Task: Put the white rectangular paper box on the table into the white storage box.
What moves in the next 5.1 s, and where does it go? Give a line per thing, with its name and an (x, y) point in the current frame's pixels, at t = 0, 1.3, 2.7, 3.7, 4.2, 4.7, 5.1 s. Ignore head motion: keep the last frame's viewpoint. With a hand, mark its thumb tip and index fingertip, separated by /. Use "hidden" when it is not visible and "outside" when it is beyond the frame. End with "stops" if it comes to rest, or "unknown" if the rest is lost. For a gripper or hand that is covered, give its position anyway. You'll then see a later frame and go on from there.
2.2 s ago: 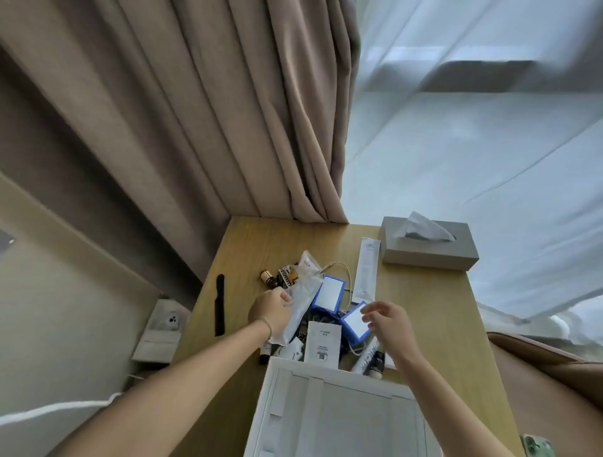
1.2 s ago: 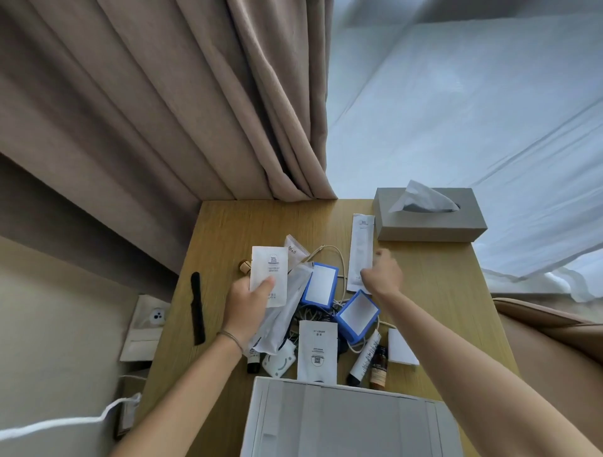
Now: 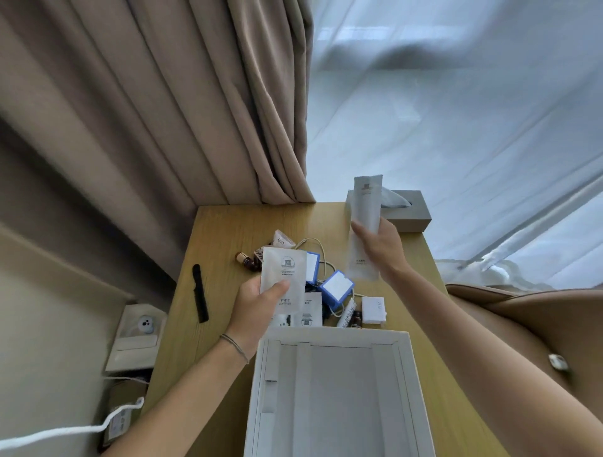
small white sachet: (284, 280) (265, 362) (331, 432) (350, 421) stops
long white paper packet: (365, 227) (325, 404) (323, 391) stops
long white paper packet: hidden hidden hidden hidden hidden (269, 292) (232, 287)
long white paper packet: (278, 280) (278, 280) (278, 280) (278, 280) (278, 280) (278, 280) (264, 282)
left hand: (285, 281)/(291, 274) (265, 363)/(267, 355) (322, 411)/(341, 402) (288, 313)/(297, 304) (264, 288)/(266, 275) (263, 283)/(266, 275) (234, 278)/(240, 284)
right hand: (353, 221)/(358, 228) (324, 399)/(329, 397) (371, 392)/(366, 398) (328, 304)/(322, 309) (303, 273)/(296, 276) (300, 274)/(293, 278) (284, 278)/(268, 273)

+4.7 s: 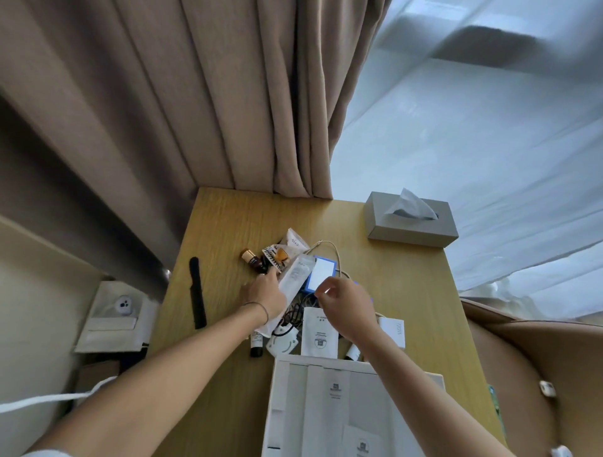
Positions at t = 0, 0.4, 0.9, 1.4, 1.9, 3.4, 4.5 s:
long white paper packet: (280, 302) (243, 296) (224, 314) (239, 316) (294, 370) (335, 428) (357, 445)
long white paper packet: (295, 278) (274, 288) (269, 287) (294, 244) (374, 360) (374, 429) (382, 444)
left hand: (275, 291)/(278, 282) (245, 286)/(250, 294) (225, 295)/(235, 301) (241, 291)/(252, 299) (307, 369)/(317, 364) (352, 430)/(352, 412) (374, 415)/(362, 421)
right hand: (324, 292)/(315, 295) (301, 290)/(282, 281) (275, 287)/(266, 280) (286, 248)/(288, 247) (376, 362)/(377, 368) outside/(379, 441) (397, 396)/(384, 392)

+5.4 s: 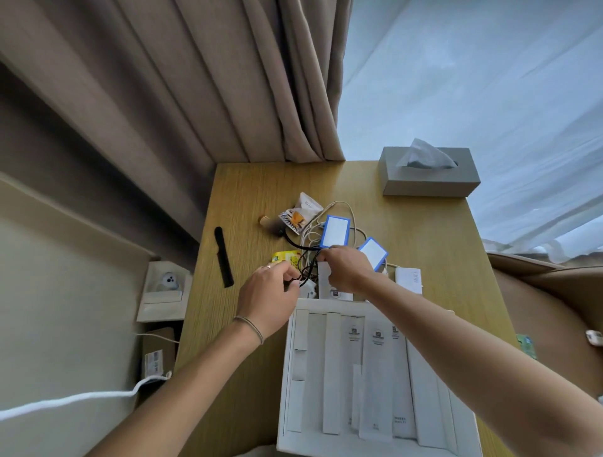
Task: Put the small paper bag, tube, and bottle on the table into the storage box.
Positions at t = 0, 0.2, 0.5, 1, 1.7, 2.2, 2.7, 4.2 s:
small white sachet: (333, 282) (336, 285) (355, 275) (409, 261) (433, 256) (442, 273) (388, 309) (360, 340)
white tube with black cap: (378, 289) (378, 289) (378, 289) (378, 289) (390, 279) (389, 278) (370, 247) (358, 402)
left hand: (294, 276)/(298, 274) (297, 272)/(300, 272) (330, 266)/(334, 267) (368, 282)/(367, 291) (387, 291)/(380, 280) (388, 295)/(377, 284) (377, 246)/(362, 270) (369, 392)/(363, 385)
right hand: (339, 272)/(323, 261) (347, 278)/(339, 277) (369, 265)/(369, 267) (420, 257)/(425, 262) (446, 263)/(455, 267) (446, 299)/(457, 270) (409, 315)/(395, 318) (394, 353)/(391, 362)

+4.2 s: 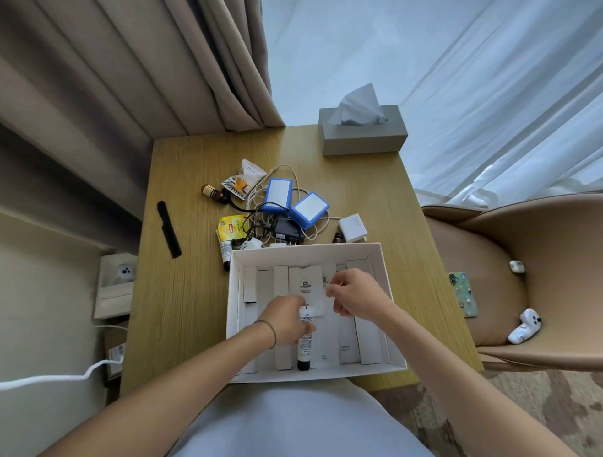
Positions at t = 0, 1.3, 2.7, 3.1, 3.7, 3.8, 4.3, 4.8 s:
small white paper box: (352, 228) (351, 229) (367, 220) (336, 272) (343, 341) stops
small brown bottle: (338, 236) (338, 236) (344, 223) (337, 196) (308, 260) (309, 278) (315, 334) (324, 347)
left hand: (314, 326)/(308, 320) (325, 232)/(329, 234) (350, 223)/(346, 224) (343, 186)/(340, 182) (316, 251)/(317, 242) (318, 268)/(319, 261) (328, 323)/(321, 314) (324, 315)/(321, 317)
right hand: (331, 287)/(330, 295) (349, 221)/(355, 209) (365, 210)/(359, 202) (323, 272)/(324, 263) (331, 343)/(343, 329) (332, 337)/(342, 324) (351, 315)/(352, 318) (332, 282)/(328, 285)

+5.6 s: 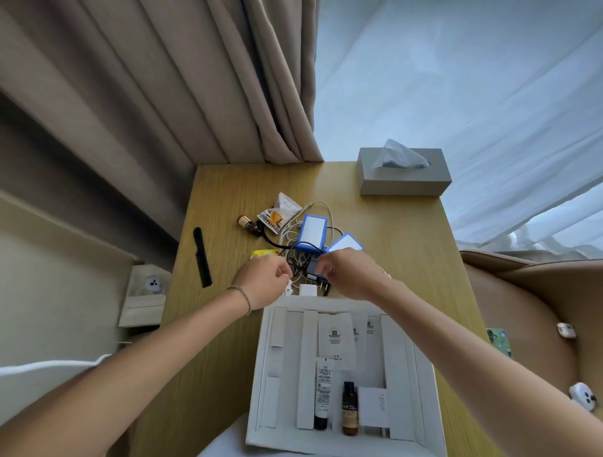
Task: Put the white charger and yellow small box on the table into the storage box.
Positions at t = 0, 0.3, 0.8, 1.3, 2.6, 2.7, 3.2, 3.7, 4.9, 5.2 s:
white cube charger: (308, 290) (308, 290) (304, 290) (319, 245) (364, 336) (365, 340) (370, 365) (373, 374) stops
white plug adapter: (287, 288) (287, 288) (287, 288) (280, 285) (247, 262) (261, 268) (330, 338) (342, 355) (349, 361) (349, 361)
left hand: (285, 272)/(290, 277) (274, 277)/(279, 284) (270, 286)/(274, 281) (288, 296)/(273, 277) (258, 250)/(257, 254) (274, 256)/(271, 258) (344, 342)/(332, 326) (352, 354)/(341, 333) (316, 287)/(323, 280) (260, 264)/(268, 262)
right hand: (333, 270)/(316, 271) (319, 278)/(299, 281) (304, 298)/(296, 278) (313, 249)/(315, 247) (346, 350)/(358, 334) (350, 353)/(359, 336) (376, 365)/(358, 354) (380, 357)/(361, 348) (358, 283)/(345, 279) (325, 259)/(310, 257)

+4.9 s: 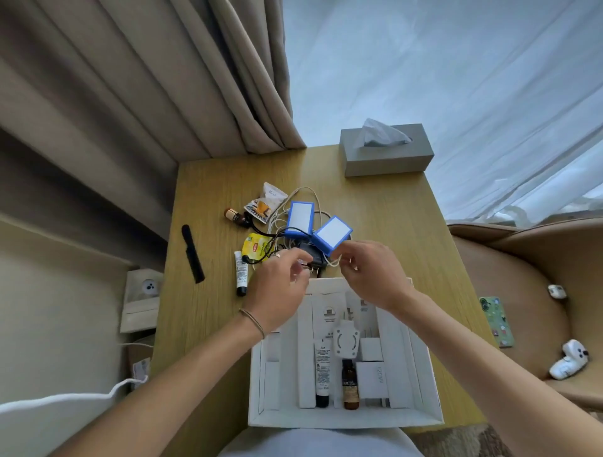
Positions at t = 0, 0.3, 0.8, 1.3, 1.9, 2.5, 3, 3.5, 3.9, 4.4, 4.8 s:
white tube with black cap: (241, 272) (239, 267) (235, 259) (221, 261) (208, 255) (218, 259) (246, 269) (272, 295) (297, 309) (309, 331) (322, 348)
yellow tea packet: (255, 247) (255, 247) (255, 247) (255, 247) (252, 251) (252, 218) (292, 250) (344, 301) (361, 303) (355, 310) (352, 314)
left hand: (304, 269)/(311, 261) (248, 252)/(256, 249) (247, 268)/(233, 259) (223, 273)/(223, 269) (214, 256)/(215, 267) (222, 251)/(227, 253) (249, 260)/(254, 261) (274, 286)/(278, 286) (300, 301)/(303, 301) (314, 325)/(315, 323) (328, 350)/(321, 336)
right hand: (345, 261)/(333, 258) (311, 241)/(297, 240) (279, 231)/(265, 234) (261, 233)/(248, 233) (257, 249)/(239, 225) (248, 215)/(256, 200) (298, 250)/(298, 258) (358, 292)/(372, 302) (385, 294)/(377, 297) (376, 314)/(368, 306) (371, 320)/(364, 311)

